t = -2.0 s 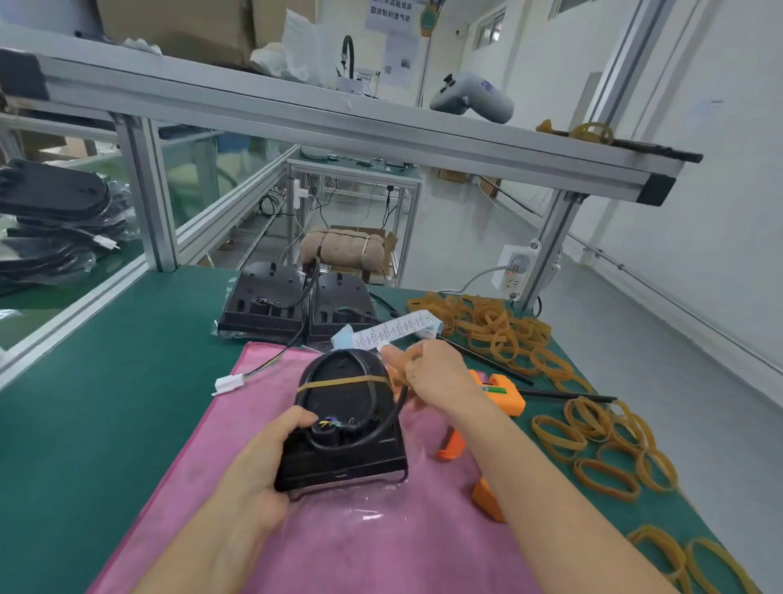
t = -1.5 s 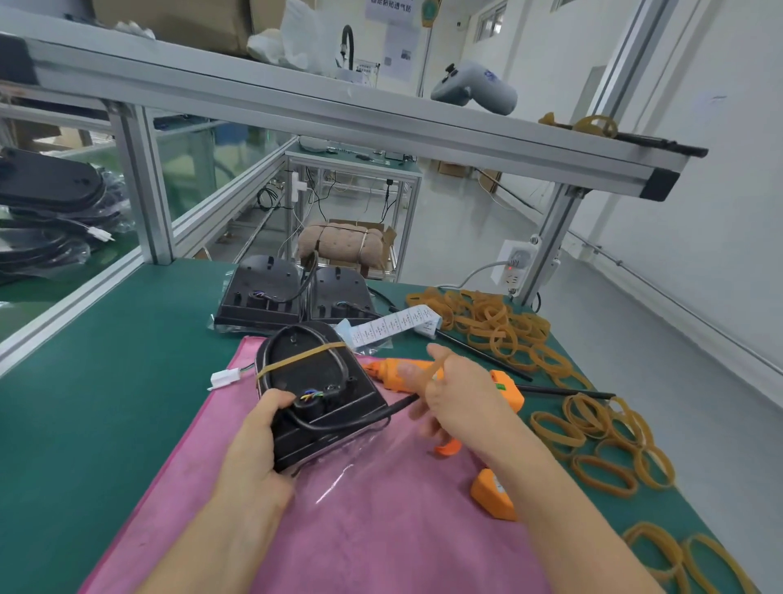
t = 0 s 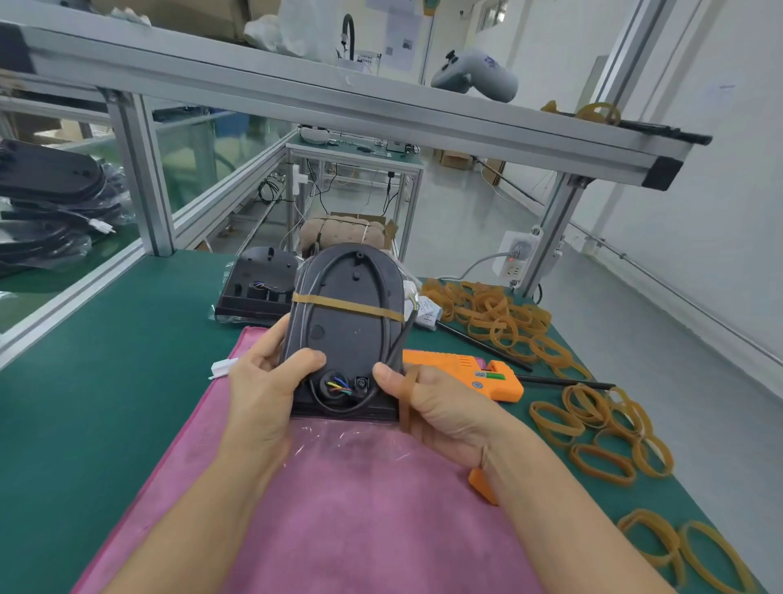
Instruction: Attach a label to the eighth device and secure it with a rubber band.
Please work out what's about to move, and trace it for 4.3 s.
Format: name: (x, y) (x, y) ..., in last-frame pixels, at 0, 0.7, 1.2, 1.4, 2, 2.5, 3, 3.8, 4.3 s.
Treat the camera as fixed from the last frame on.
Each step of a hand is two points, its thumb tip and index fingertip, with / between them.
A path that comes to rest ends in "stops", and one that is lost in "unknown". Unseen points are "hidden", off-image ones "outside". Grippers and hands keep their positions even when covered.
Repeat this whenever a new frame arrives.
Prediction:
black device with banded cable: (347, 333) (353, 311) (398, 330) (390, 355) (401, 378) (377, 375) (344, 407) (334, 418) (351, 416)
tan rubber band: (406, 399) (385, 389) (366, 387) (365, 390) (385, 417) (372, 379) (346, 426) (335, 434) (347, 434)
left hand: (324, 357)/(325, 312) (402, 419)/(387, 408) (323, 414)/(336, 377) (289, 404)/(328, 349) (306, 403)/(328, 421) (302, 409)/(303, 401) (335, 392)/(346, 383) (320, 391)/(328, 387) (346, 396)/(342, 383)
right hand: (365, 372)/(342, 380) (355, 350)/(358, 374) (375, 355)/(361, 366) (381, 395)/(373, 396) (432, 421)/(401, 422) (415, 402)/(398, 402) (362, 431)/(353, 431) (352, 379)/(359, 359) (364, 390)/(370, 365)

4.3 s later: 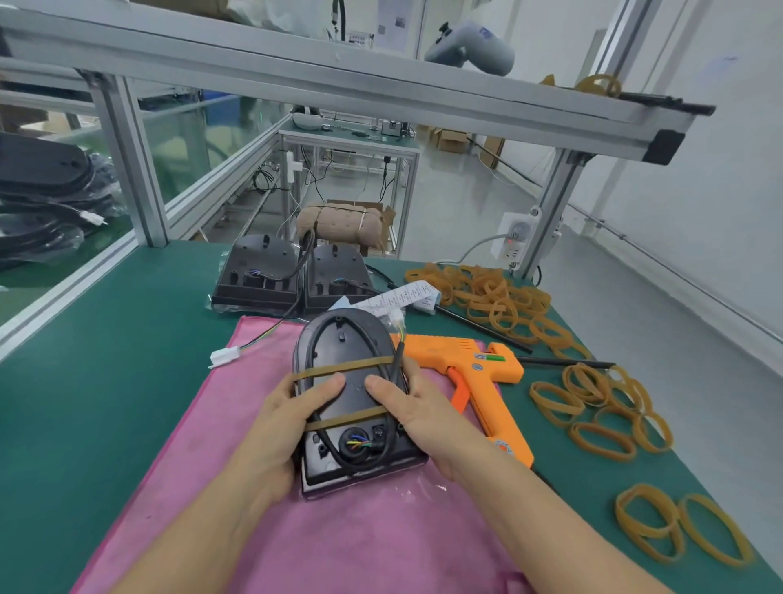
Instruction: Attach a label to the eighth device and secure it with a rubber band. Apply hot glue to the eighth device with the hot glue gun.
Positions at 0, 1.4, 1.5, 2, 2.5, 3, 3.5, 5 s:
black device with banded cable: (351, 400) (295, 367) (298, 364) (289, 344) stops
tan rubber band: (347, 418) (304, 375) (307, 373) (294, 358) (294, 357) (293, 359) (291, 359) (298, 357)
orange hot glue gun: (472, 370) (501, 313) (500, 295) (424, 328) (439, 347) (438, 343) (423, 342) (433, 353)
left hand: (346, 381)/(341, 368) (277, 332)/(276, 340) (284, 329)/(283, 335) (276, 327)/(267, 324) (271, 321)/(257, 314) (278, 323)/(260, 310) stops
right hand: (363, 374)/(369, 350) (487, 377)/(481, 353) (486, 365)/(468, 326) (428, 390)/(415, 358) (426, 395)/(429, 382) (435, 391)/(428, 376) (424, 392)/(416, 374) (433, 402)/(423, 373)

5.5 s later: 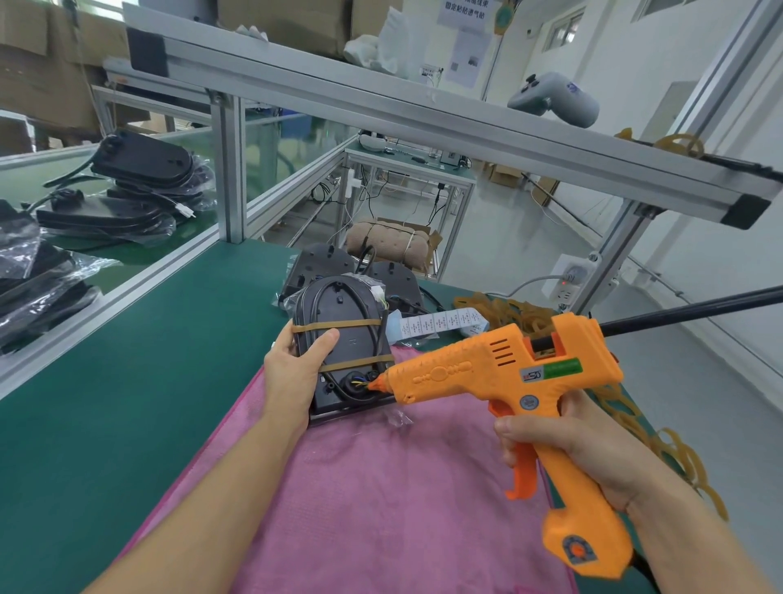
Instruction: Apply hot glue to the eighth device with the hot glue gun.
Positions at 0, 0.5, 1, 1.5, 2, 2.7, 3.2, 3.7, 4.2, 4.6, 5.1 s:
orange hot glue gun: (521, 382) (517, 382) (510, 379) (506, 374) (507, 373) (518, 372) (519, 373) (508, 369) (507, 373) (511, 379) (524, 383)
right hand: (496, 427)/(487, 397) (485, 434)/(482, 405) (480, 428)/(474, 399) (479, 421)/(475, 400) (480, 419)/(471, 396) (485, 425)/(483, 400) (494, 421)/(486, 401) (484, 417)/(476, 397) (482, 421)/(478, 400) (485, 428)/(477, 404) (496, 432)/(487, 403)

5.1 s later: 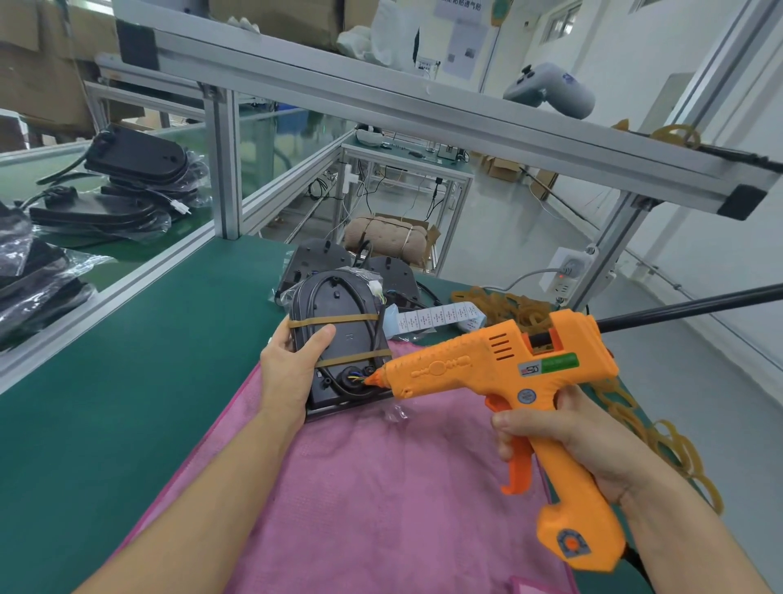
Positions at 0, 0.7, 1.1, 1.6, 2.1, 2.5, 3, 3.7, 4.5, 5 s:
black device with banded cable: (339, 342) (338, 342) (339, 342) (339, 342) (341, 342) (345, 345) (331, 317) outside outside outside
tan rubber band: (350, 358) (348, 357) (349, 357) (348, 357) (349, 359) (350, 361) (332, 340) (4, 199) hidden hidden
orange hot glue gun: (519, 375) (504, 372) (508, 369) (526, 370) (484, 386) (484, 387) (485, 395) stops
left hand: (334, 328)/(320, 311) (331, 327)/(314, 311) (332, 327)/(317, 311) (329, 328)/(317, 311) (328, 330)/(318, 314) (331, 328)/(317, 314) (315, 306)/(313, 297) outside outside (174, 216)/(162, 194)
right hand: (492, 424)/(483, 396) (477, 420)/(469, 395) (482, 416)/(474, 396) (493, 396)/(482, 388) (458, 399)/(452, 412) (476, 387)/(483, 411) (346, 340)/(364, 308) outside/(57, 190) outside (322, 296)/(334, 270)

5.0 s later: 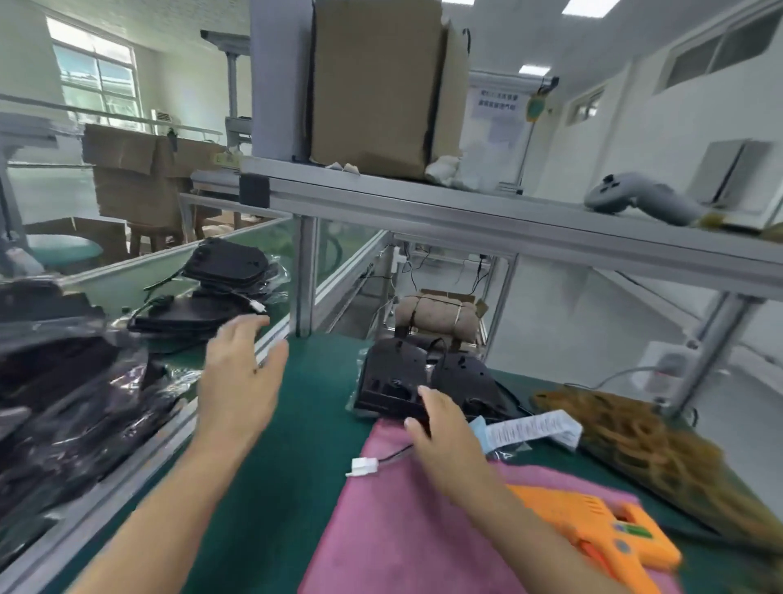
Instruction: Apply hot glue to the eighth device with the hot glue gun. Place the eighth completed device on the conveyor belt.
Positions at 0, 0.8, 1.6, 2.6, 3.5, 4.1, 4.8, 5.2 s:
black device with cable: (393, 380) (387, 352) (492, 573) outside outside outside outside outside
left hand: (278, 343)/(267, 319) (387, 354)/(380, 351) (479, 561)/(485, 557) (583, 534)/(600, 550) outside/(567, 590) (496, 513)/(492, 459) (472, 325)/(471, 326) (385, 387)/(400, 371)
right hand: (410, 413)/(419, 381) (393, 479)/(412, 444) (571, 460)/(562, 443) (576, 547)/(549, 539) outside (532, 456)/(531, 454) (540, 491)/(544, 494) (519, 512)/(521, 520)

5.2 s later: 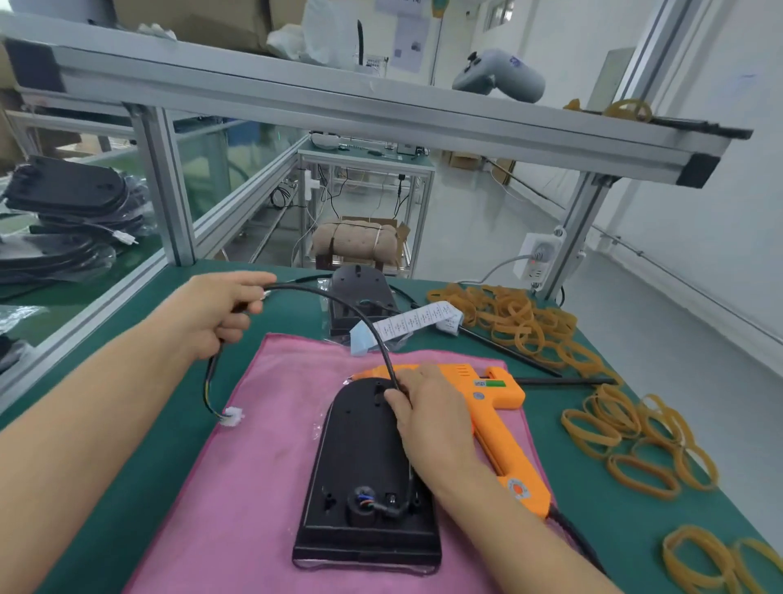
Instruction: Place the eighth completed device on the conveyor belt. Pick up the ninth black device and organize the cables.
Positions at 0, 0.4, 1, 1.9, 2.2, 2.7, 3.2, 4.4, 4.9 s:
black device with cable: (369, 472) (368, 478) (377, 477) (377, 472) (377, 475) (380, 474) (383, 468) (394, 467) (384, 474)
left hand: (256, 296)/(274, 279) (311, 490)/(324, 464) (365, 521)/(372, 530) (332, 390)/(365, 374) (325, 397)/(350, 382) (381, 561)/(363, 461) (369, 542)/(368, 487) (406, 507)/(415, 493) (453, 499)/(442, 397)
right hand: (388, 385)/(391, 391) (402, 405)/(391, 377) (421, 579)/(373, 537) (386, 478)/(396, 440) (406, 443)/(421, 464) (404, 445)/(408, 462) (399, 580)/(415, 592) (418, 437)/(407, 430) (522, 396)/(511, 393)

